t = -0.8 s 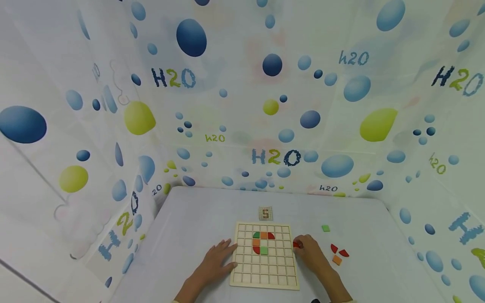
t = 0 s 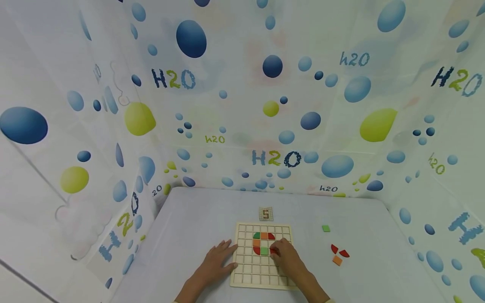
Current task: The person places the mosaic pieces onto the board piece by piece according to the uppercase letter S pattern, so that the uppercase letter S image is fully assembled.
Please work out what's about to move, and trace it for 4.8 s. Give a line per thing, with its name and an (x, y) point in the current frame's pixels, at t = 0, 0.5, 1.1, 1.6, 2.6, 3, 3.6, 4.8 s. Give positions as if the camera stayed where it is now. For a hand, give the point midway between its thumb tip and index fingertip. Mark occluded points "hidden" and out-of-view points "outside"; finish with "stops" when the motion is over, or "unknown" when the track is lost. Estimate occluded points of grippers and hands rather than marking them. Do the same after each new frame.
light green square mosaic piece: (326, 228) (326, 228) (326, 228) (326, 228) (326, 231) (323, 234) (313, 240) (277, 253)
right hand: (264, 253) (265, 254) (265, 256) (284, 243) (318, 232) (312, 236) (306, 242) (268, 255)

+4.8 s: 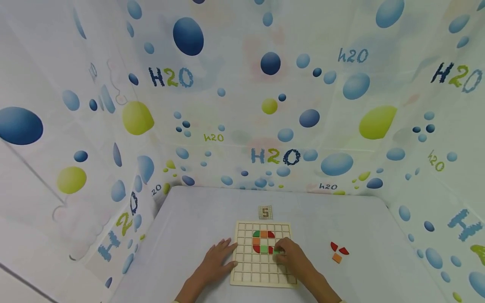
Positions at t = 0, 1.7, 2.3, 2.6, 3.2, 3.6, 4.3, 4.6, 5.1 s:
red quarter-circle mosaic piece: (344, 251) (344, 251) (344, 251) (343, 249) (345, 249) (345, 252) (346, 254) (343, 253) (310, 252)
right hand: (268, 254) (279, 254) (336, 247) (335, 250) (337, 249) (342, 255) (339, 257) (336, 255) (303, 254)

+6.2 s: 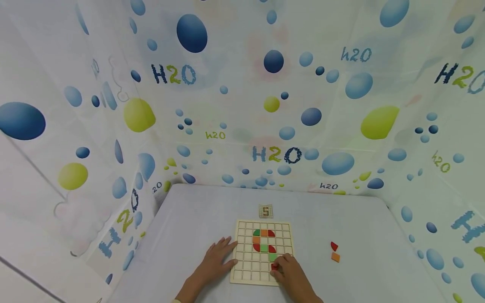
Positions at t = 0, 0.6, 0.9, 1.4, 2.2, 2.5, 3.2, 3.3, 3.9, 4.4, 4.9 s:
orange square mosaic piece: (335, 257) (335, 257) (335, 257) (335, 257) (336, 256) (335, 257) (332, 258) (330, 258) (306, 248) (280, 252) (265, 263)
right hand: (265, 272) (266, 270) (266, 269) (266, 266) (328, 255) (326, 258) (325, 257) (323, 257) (299, 248) (271, 253) (255, 264)

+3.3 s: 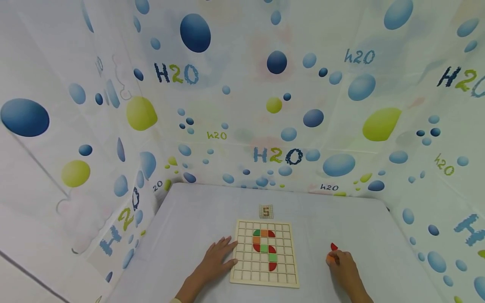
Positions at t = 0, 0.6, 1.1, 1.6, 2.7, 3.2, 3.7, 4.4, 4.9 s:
orange square mosaic piece: (330, 259) (306, 249) (280, 253) (265, 263) stops
red quarter-circle mosaic piece: (333, 247) (333, 247) (333, 247) (333, 247) (333, 247) (333, 247) (333, 246) (331, 247) (322, 249)
right hand: (323, 258) (300, 249) (271, 254) (256, 264) (256, 270) (290, 245) (324, 244) (324, 249) (314, 252)

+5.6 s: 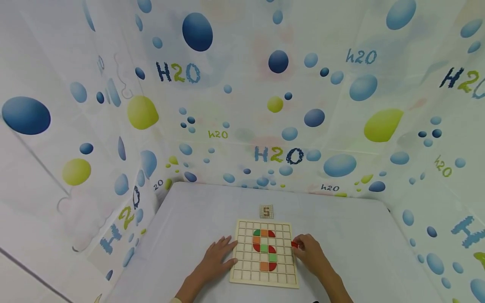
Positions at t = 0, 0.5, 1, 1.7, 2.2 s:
red quarter-circle mosaic piece: (295, 244) (265, 252) (254, 263) stops
right hand: (287, 246) (256, 256) (245, 267) stops

